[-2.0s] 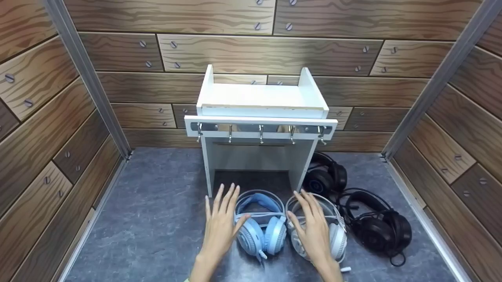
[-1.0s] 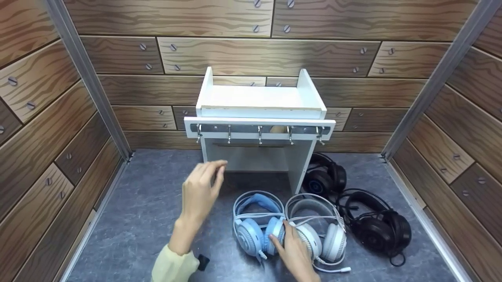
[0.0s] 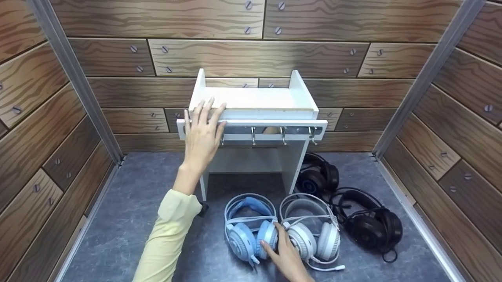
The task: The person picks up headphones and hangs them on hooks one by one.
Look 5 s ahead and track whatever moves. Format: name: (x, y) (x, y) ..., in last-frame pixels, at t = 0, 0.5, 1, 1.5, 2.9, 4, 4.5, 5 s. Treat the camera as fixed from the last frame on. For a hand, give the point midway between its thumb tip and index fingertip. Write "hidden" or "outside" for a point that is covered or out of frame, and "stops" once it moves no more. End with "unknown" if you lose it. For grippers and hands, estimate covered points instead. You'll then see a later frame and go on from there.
light blue headphones: (251, 229) (248, 228) (248, 228) (248, 229) (247, 234) (269, 212) (280, 205) (291, 199)
right hand: (274, 232) (277, 233) (273, 234) (277, 238) (275, 245) (296, 231) (307, 226) (317, 222)

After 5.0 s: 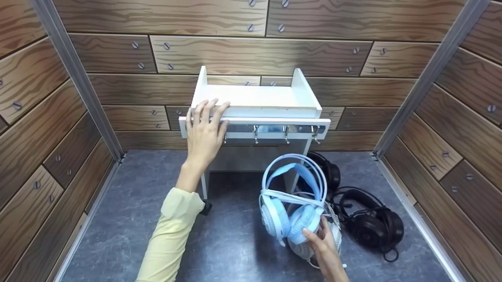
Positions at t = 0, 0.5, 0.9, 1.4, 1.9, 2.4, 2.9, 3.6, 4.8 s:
light blue headphones: (293, 198) (301, 196) (308, 193) (313, 190) (318, 187) (319, 184) (320, 182) (319, 176) (311, 170)
right hand: (319, 221) (327, 219) (329, 218) (336, 215) (339, 211) (340, 209) (342, 203) (336, 194) (331, 184)

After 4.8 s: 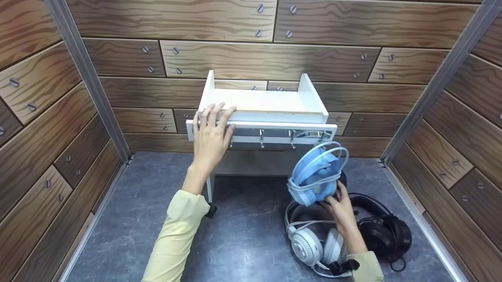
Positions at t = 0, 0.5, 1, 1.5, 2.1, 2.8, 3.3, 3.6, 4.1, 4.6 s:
right hand: (337, 191) (339, 194) (342, 200) (347, 211) (344, 222) (343, 230) (345, 235) (346, 238) (341, 241) (340, 242)

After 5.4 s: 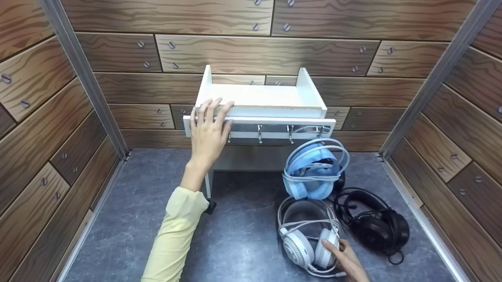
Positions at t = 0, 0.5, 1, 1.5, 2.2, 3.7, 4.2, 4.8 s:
white headphones: (309, 236) (306, 237) (297, 239) (287, 238) (275, 236) (268, 236) stops
right hand: (334, 239) (332, 240) (322, 242) (313, 242) (302, 241) (298, 245) stops

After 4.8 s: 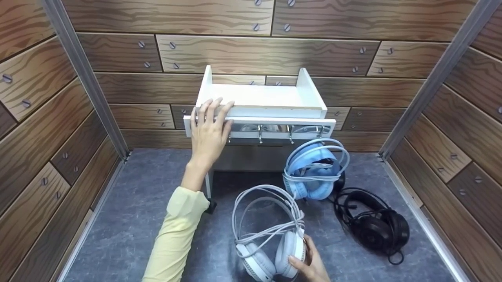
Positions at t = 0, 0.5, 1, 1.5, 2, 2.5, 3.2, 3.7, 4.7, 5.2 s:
white headphones: (269, 233) (274, 230) (278, 228) (280, 227) (280, 225) (281, 221) (283, 213) (285, 209) (287, 203) (293, 196)
right hand: (300, 245) (302, 245) (306, 244) (308, 244) (308, 242) (310, 239) (310, 233) (312, 229) (314, 223) (319, 218)

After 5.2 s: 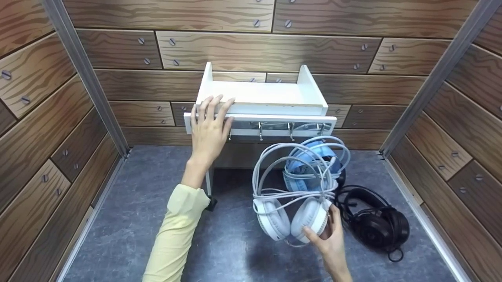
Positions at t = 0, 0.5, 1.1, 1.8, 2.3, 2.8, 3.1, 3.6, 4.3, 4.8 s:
white headphones: (293, 193) (297, 188) (297, 186) (296, 185) (294, 181) (292, 176) (288, 175) stops
right hand: (319, 216) (322, 211) (321, 208) (319, 206) (313, 205) (308, 203) (305, 199) (307, 201) (323, 204) (357, 202)

